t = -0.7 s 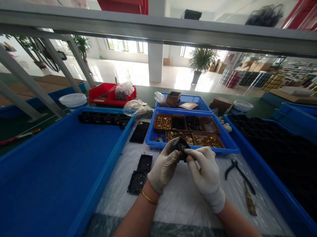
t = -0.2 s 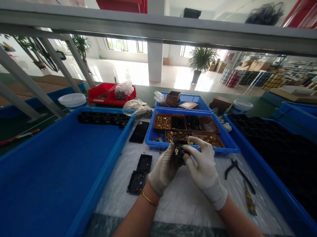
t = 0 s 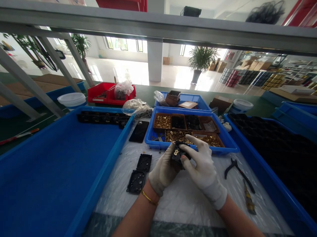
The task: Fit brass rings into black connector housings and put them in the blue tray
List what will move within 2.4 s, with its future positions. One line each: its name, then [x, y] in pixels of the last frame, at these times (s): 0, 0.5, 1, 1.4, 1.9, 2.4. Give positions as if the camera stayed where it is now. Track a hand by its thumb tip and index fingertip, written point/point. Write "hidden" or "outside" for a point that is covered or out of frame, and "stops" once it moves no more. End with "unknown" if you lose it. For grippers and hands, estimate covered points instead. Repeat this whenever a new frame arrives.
small brass ring: hidden hidden hidden hidden [204, 137] [180, 153]
right hand: [184, 155]/[180, 147] [183, 155]/[179, 148] [181, 157]/[177, 148] [211, 142]/[206, 143] [207, 136]/[205, 137] [183, 155]/[180, 156]

